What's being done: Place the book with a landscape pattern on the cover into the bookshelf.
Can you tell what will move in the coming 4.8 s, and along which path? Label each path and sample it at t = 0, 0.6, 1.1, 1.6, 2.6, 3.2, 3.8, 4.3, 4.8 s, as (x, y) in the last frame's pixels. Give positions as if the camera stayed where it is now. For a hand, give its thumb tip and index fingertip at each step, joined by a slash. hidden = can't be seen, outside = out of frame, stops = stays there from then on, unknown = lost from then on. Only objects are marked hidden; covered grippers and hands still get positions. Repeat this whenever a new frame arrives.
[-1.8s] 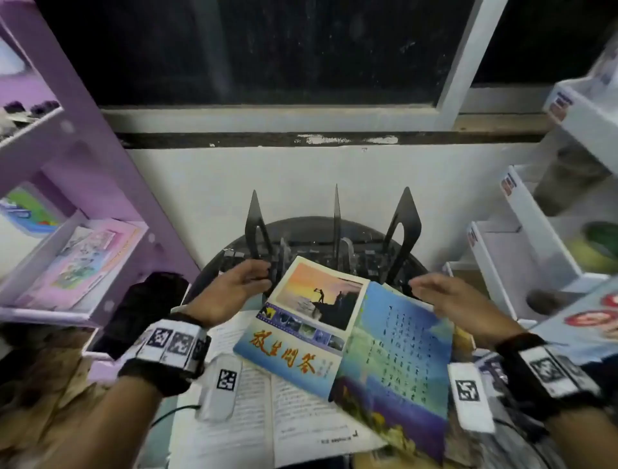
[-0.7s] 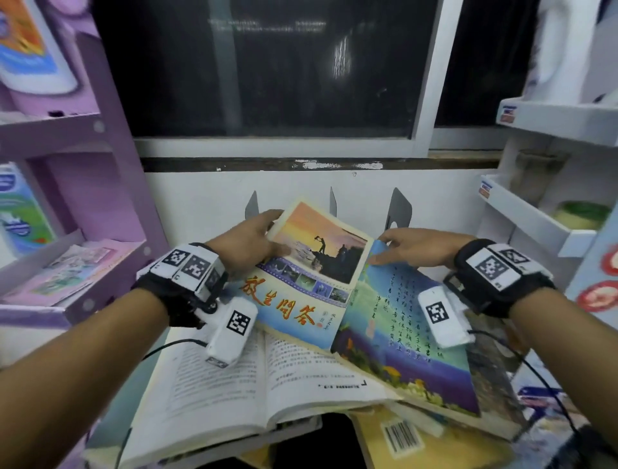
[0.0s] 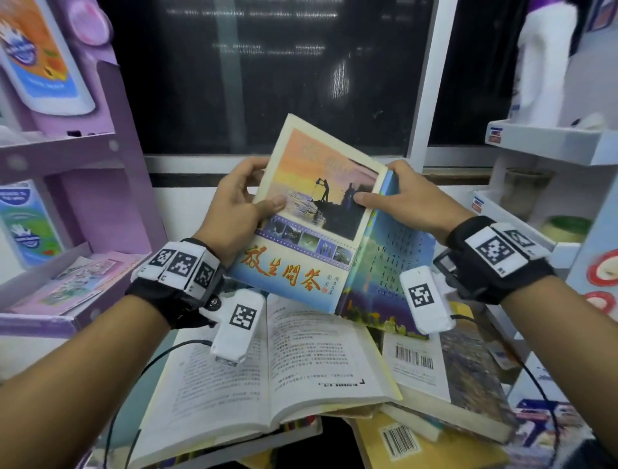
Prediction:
book with landscape cover: (328, 232) (312, 230) (326, 245) (326, 222) (291, 224) (288, 206) (264, 230) (256, 233) (253, 237)
left hand: (284, 198)/(280, 168) (275, 221)/(267, 192) (299, 229)/(291, 201) (297, 206)/(294, 179) (271, 186)/(275, 174) (251, 215)/(249, 210) (257, 220)/(262, 208) (254, 224)/(258, 208) (254, 240)/(257, 218)
right hand: (354, 190)/(379, 171) (327, 191)/(363, 179) (348, 201)/(365, 174) (338, 174)/(347, 141) (316, 183)/(302, 148) (308, 181)/(305, 162) (272, 206)/(277, 198) (255, 220)/(259, 210) (252, 235)/(254, 205)

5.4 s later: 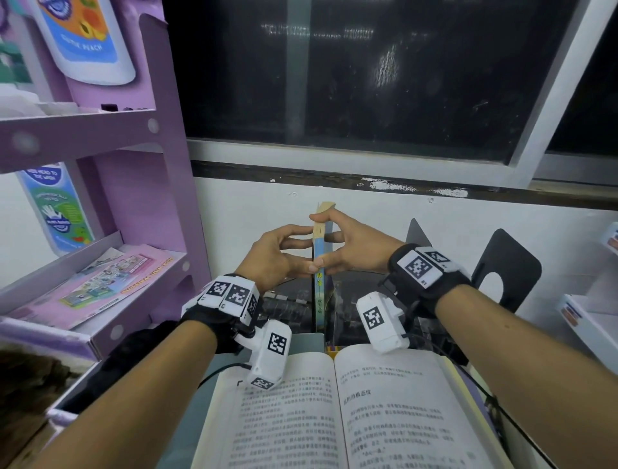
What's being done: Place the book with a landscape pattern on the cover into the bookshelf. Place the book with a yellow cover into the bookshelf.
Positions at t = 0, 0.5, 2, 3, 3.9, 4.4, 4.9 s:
pale yellow paperback book: (340, 414) (340, 414) (340, 414) (331, 421) (349, 297) (334, 314) (336, 312)
left hand: (317, 270)/(317, 233) (314, 268)/(317, 236) (296, 400)/(287, 373) (307, 443)/(273, 364) (345, 257)/(319, 228) (343, 259)/(325, 233) (377, 255)/(364, 243)
right hand: (314, 266)/(309, 222) (308, 268)/(313, 211) (418, 397)/(429, 380) (426, 384)/(431, 347) (436, 287)/(463, 228) (379, 292)/(391, 239) (360, 287)/(384, 238)

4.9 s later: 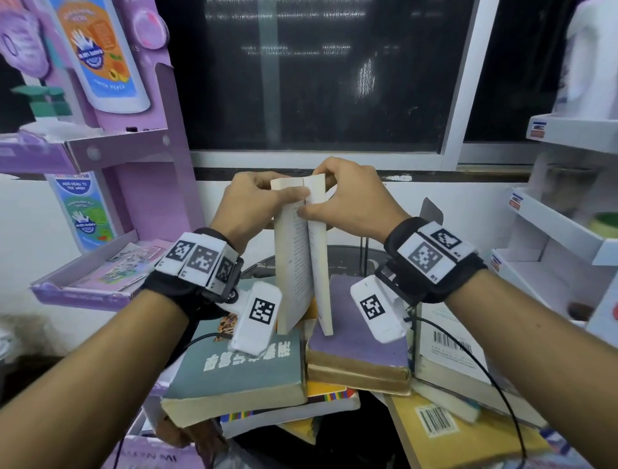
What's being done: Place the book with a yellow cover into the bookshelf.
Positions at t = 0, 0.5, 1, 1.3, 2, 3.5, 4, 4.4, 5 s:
pale yellow paperback book: (302, 251) (299, 257) (295, 254) (292, 238) (302, 248) (327, 206) (311, 219) (305, 226) (301, 230)
left hand: (306, 190)/(302, 188) (312, 187)/(310, 186) (280, 188)/(284, 181) (266, 175)/(271, 169) (257, 174)/(268, 167) (291, 196)/(292, 194) (299, 220)/(299, 200) (301, 226)/(294, 197) (300, 229)/(292, 197)
right hand: (298, 206)/(311, 183) (287, 226)/(304, 183) (301, 223)/(313, 186) (312, 216)/(326, 165) (311, 201)/(305, 177) (336, 175)/(335, 154) (314, 192)/(319, 175) (303, 200)/(307, 187) (295, 205)/(299, 195)

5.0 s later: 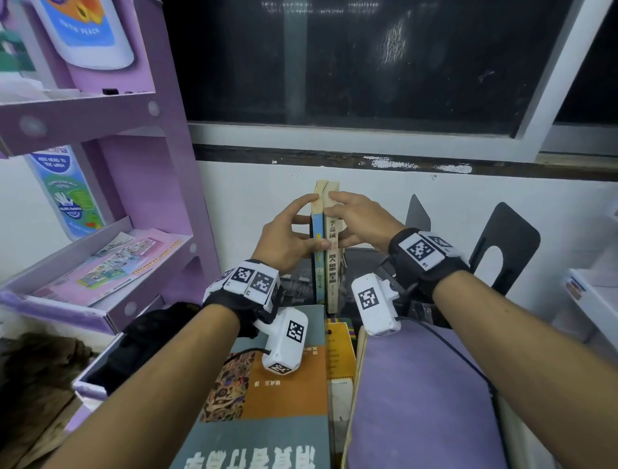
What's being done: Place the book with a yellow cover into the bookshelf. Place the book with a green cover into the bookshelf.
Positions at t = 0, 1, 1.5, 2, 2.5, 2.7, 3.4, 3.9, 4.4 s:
pale yellow paperback book: (332, 250) (336, 252) (341, 256) (356, 288) stops
green and orange book: (266, 396) (266, 396) (266, 396) (266, 396) (266, 396) (256, 388) (261, 385) (258, 370) (254, 322)
left hand: (329, 243)/(319, 196) (328, 243)/(321, 198) (332, 245)/(321, 198) (311, 257)/(293, 218) (262, 325)/(241, 291) (250, 352)/(226, 313) (236, 386)/(210, 339) (233, 376)/(205, 328) (222, 304)/(199, 269)
right hand: (324, 209)/(328, 192) (321, 217)/(329, 197) (325, 226)/(338, 196) (323, 249)/(337, 232) (277, 319)/(305, 312) (269, 343)/(298, 321) (275, 381)/(299, 365) (276, 372)/(315, 316) (272, 319)/(326, 222)

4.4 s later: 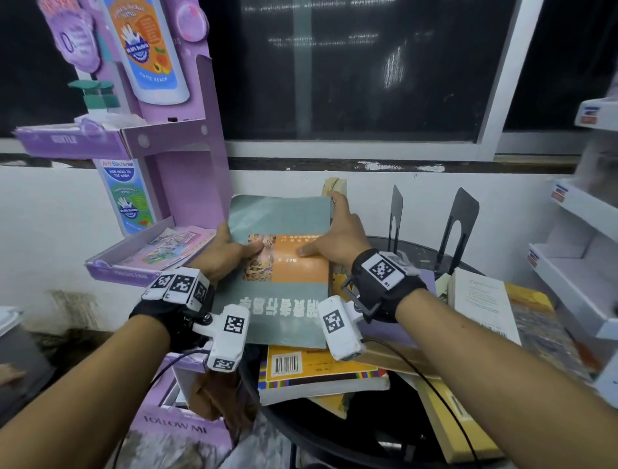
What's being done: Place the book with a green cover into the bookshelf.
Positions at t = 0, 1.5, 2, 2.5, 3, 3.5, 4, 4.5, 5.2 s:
green and orange book: (280, 269) (287, 254) (311, 245) (367, 197) (402, 197) (381, 192) (363, 201) (351, 215) (348, 220)
left hand: (262, 244)/(245, 227) (251, 173)/(274, 178) (281, 144)/(309, 164) (296, 151)/(298, 157) (332, 174)/(329, 169) (339, 183)/(342, 180) (339, 191)/(344, 189) (342, 191)/(345, 190) (345, 209)/(338, 190)
right hand: (295, 249)/(327, 193) (291, 212)/(293, 168) (318, 175)/(330, 151) (380, 121)/(395, 100) (414, 135)/(430, 129) (395, 141)/(404, 136) (373, 161)/(376, 157) (350, 178)/(356, 177) (333, 190)/(345, 186)

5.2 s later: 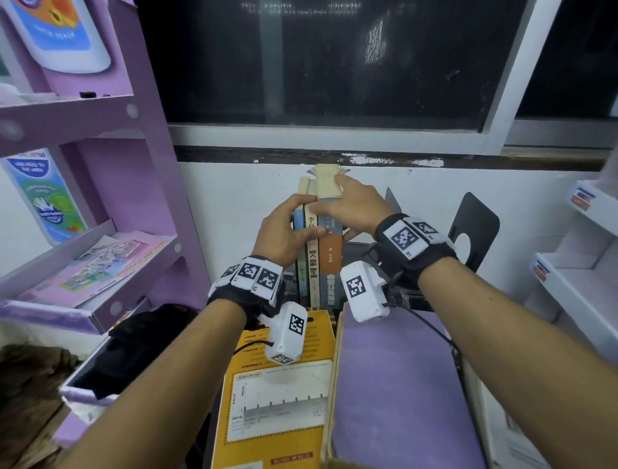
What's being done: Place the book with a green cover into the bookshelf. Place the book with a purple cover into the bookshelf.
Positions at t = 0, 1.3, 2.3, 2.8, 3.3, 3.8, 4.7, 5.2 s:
thick purple book: (401, 392) (401, 392) (401, 392) (389, 378) (384, 378) (381, 376) (374, 326) (372, 328)
left hand: (326, 225)/(316, 199) (317, 229)/(299, 195) (375, 329)/(345, 312) (370, 368)/(356, 363) (363, 377)/(358, 361) (361, 380)/(359, 363) (342, 328)/(337, 265) (351, 301)/(339, 246)
right hand: (310, 201)/(326, 193) (327, 224)/(340, 184) (401, 323)/(419, 309) (402, 351)/(423, 341) (406, 365)/(415, 311) (401, 367)/(409, 302) (399, 330)/(413, 237) (395, 322)/(406, 242)

